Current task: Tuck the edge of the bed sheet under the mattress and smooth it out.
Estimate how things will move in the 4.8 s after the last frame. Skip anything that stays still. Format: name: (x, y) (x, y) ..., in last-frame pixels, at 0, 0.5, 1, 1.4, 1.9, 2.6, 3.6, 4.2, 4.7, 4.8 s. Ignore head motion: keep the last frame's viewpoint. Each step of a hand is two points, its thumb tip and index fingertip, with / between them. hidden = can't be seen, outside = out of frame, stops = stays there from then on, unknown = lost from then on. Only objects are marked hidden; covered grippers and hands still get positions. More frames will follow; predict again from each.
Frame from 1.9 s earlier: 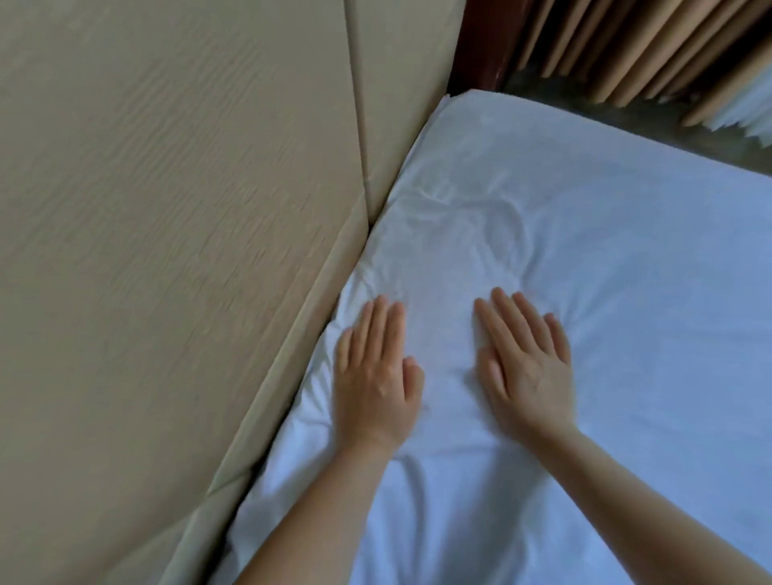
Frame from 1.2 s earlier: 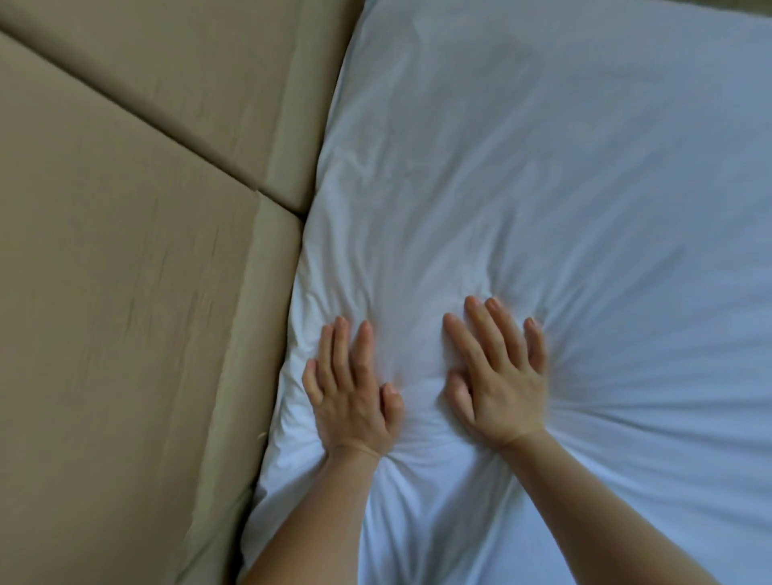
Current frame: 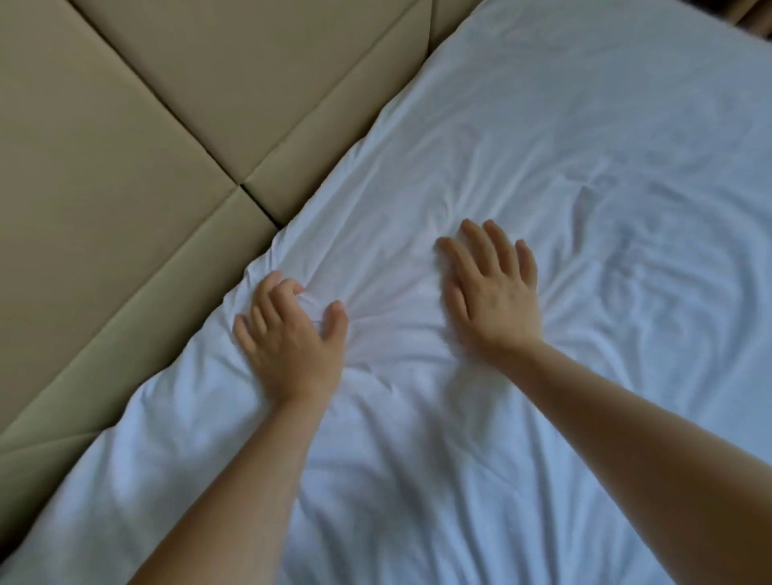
white bed sheet: (507, 374) (457, 364) (439, 373) (352, 421) (321, 428) (408, 373) (295, 436) (320, 507) (261, 550) (262, 554)
left hand: (333, 307)/(297, 292) (250, 366)/(219, 369) (213, 379)/(211, 389) (185, 414)/(140, 418) (123, 401)/(113, 434) (172, 458)/(152, 435) (188, 456)/(154, 431) (197, 565)/(162, 518) outside outside
right hand: (449, 285)/(447, 241) (333, 430)/(370, 378) (381, 401)/(362, 404) (395, 405)/(369, 408) (399, 410)/(368, 413) (311, 444)/(298, 388) (324, 433)/(306, 378) outside/(309, 547) outside outside

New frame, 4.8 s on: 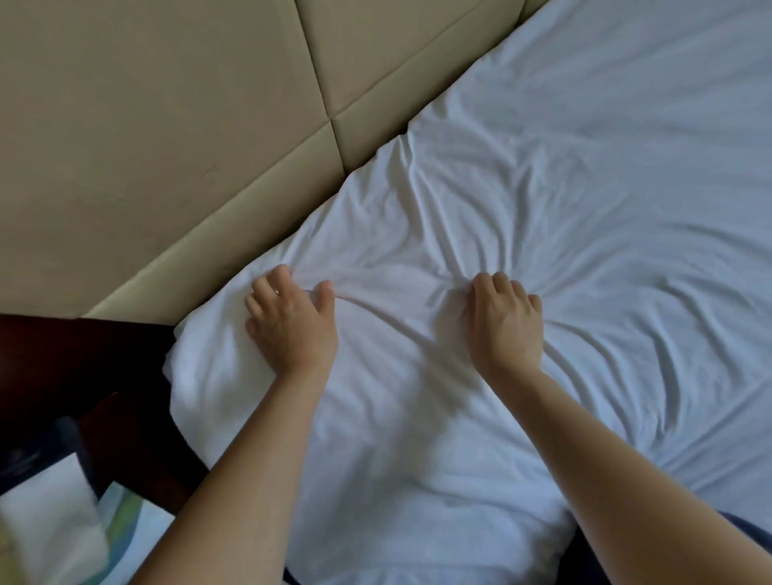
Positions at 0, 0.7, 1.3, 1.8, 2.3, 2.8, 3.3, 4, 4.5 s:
white bed sheet: (507, 259) (494, 273) (503, 276) (472, 307) (421, 322) (415, 343) (423, 365) (442, 416) (421, 424)
left hand: (320, 283)/(283, 273) (255, 271)/(260, 277) (227, 295)/(220, 299) (222, 346)/(183, 337) (174, 348)/(168, 373) (145, 346)/(147, 354) (180, 399)/(179, 400) (158, 488)/(170, 465) (169, 461)/(192, 442)
right hand: (488, 310)/(483, 309) (398, 304)/(394, 298) (355, 319)/(365, 329) (306, 406)/(340, 375) (292, 385)/(297, 397) (270, 417)/(274, 407) (285, 456)/(279, 399) outside/(323, 516) (274, 583)/outside

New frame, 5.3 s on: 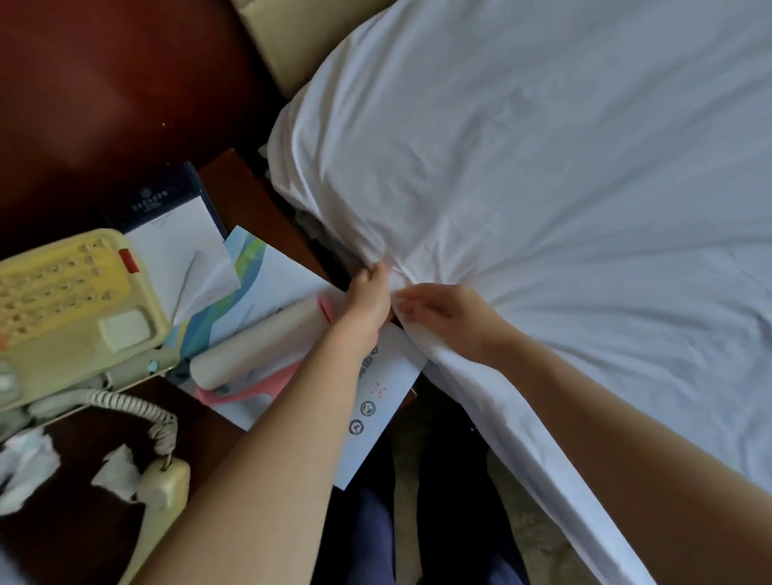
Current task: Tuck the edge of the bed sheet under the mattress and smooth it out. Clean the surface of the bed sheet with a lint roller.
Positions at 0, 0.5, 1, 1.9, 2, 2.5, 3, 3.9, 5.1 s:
white bed sheet: (567, 193) (614, 207) stops
pink lint roller: (268, 355) (268, 355) (265, 344) (754, 302) outside outside outside outside outside
left hand: (384, 260)/(386, 270) (278, 395)/(285, 396) (253, 438)/(274, 416) (547, 348)/(509, 311) (643, 357)/(578, 310) outside outside outside outside
right hand: (415, 315)/(396, 301) (351, 400)/(340, 395) (261, 399)/(267, 419) (760, 368)/(732, 382) outside outside outside outside outside

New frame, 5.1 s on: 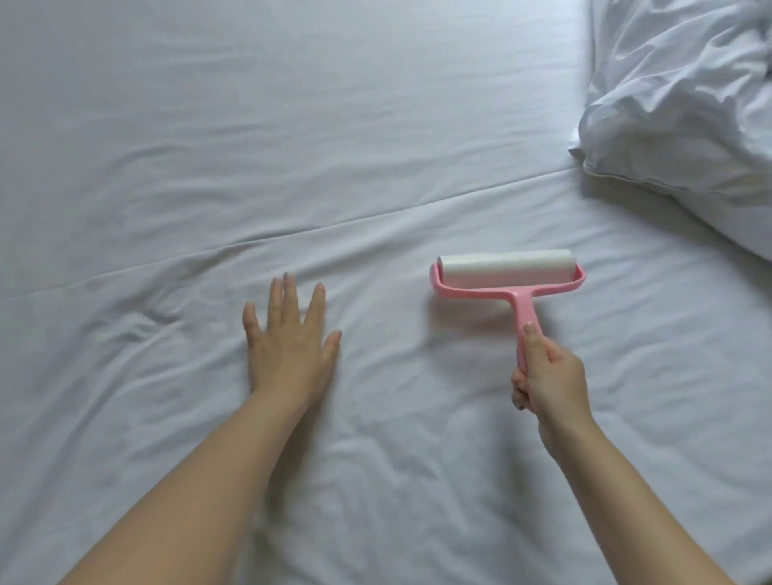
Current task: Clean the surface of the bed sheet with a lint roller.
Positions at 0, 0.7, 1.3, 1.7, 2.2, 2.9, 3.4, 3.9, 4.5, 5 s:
pink lint roller: (510, 277) (504, 129) (528, 246) (534, 341) (426, 377) (413, 455) (310, 392) (282, 358) (259, 329) (308, 375)
left hand: (334, 322)/(316, 275) (411, 283)/(354, 235) (398, 270)/(354, 235) (348, 453)/(300, 415) (321, 510)/(253, 508) (303, 549)/(246, 520) (245, 493)/(151, 545) (258, 484)/(154, 540) (257, 477)/(153, 542) (257, 476)/(152, 543)
right hand: (523, 323)/(526, 363) (506, 150)/(495, 194) (538, 277)/(523, 325) (552, 396)/(542, 454) (454, 423)/(456, 467) (463, 491)/(479, 526) (335, 417)/(339, 467) (311, 388)/(324, 437) (290, 363)/(296, 414) (349, 419)/(354, 471)

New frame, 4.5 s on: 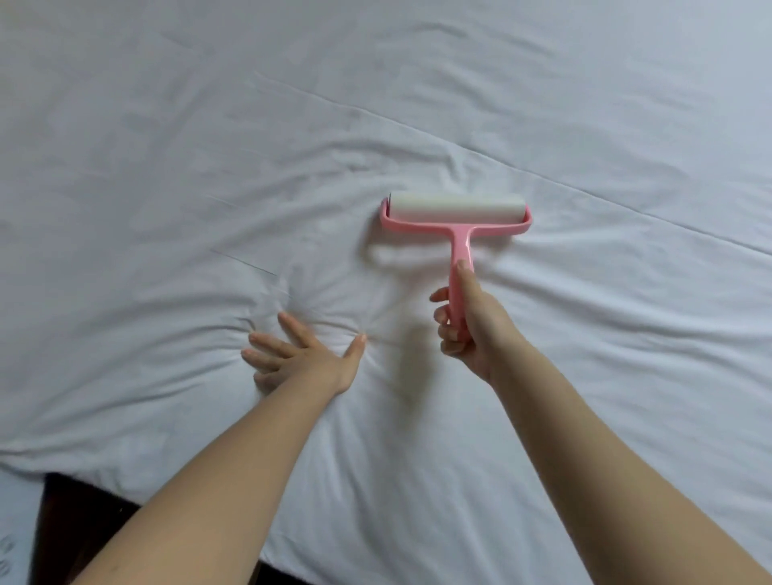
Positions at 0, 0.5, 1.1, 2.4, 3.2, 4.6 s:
pink lint roller: (457, 217) (463, 280) (468, 423) (319, 509) (411, 433) (483, 545)
left hand: (364, 326)/(278, 314) (362, 326)/(278, 314) (358, 361)/(288, 318) (238, 472)/(205, 414) (281, 468)/(220, 403) (366, 474)/(346, 417)
right hand: (459, 260)/(435, 300) (473, 334)/(444, 374) (463, 498)/(434, 521) (340, 580)/outside (408, 475)/(376, 511) outside

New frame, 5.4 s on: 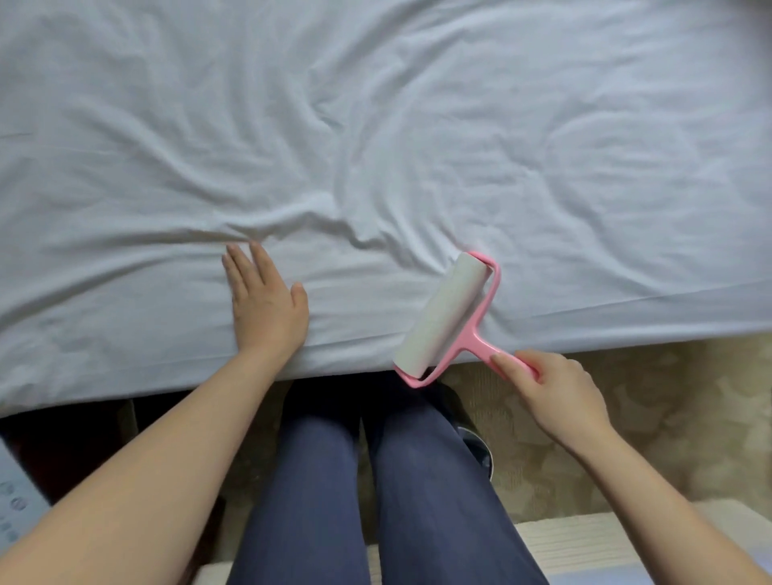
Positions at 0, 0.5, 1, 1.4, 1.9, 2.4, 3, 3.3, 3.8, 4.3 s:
pink lint roller: (451, 320) (563, 319) (550, 261) (550, 280) (514, 251) (490, 138) (356, 84) (375, 127) (344, 69) (394, 164)
left hand: (292, 281)/(244, 245) (334, 282)/(304, 233) (392, 260)/(350, 216) (405, 239)/(352, 204) (367, 216)/(350, 188) (327, 207)/(317, 190) (294, 238)/(244, 211) (294, 236)/(244, 211) (298, 237)/(245, 211) (308, 248)/(246, 209)
right hand: (494, 350)/(537, 389) (594, 370)/(617, 418) (576, 304)/(587, 346) (576, 323)/(585, 366) (534, 297)/(548, 342) (512, 192)/(509, 224) (385, 136)/(393, 171) (401, 173)/(401, 213) (367, 105)/(371, 164) (420, 208)/(416, 255)

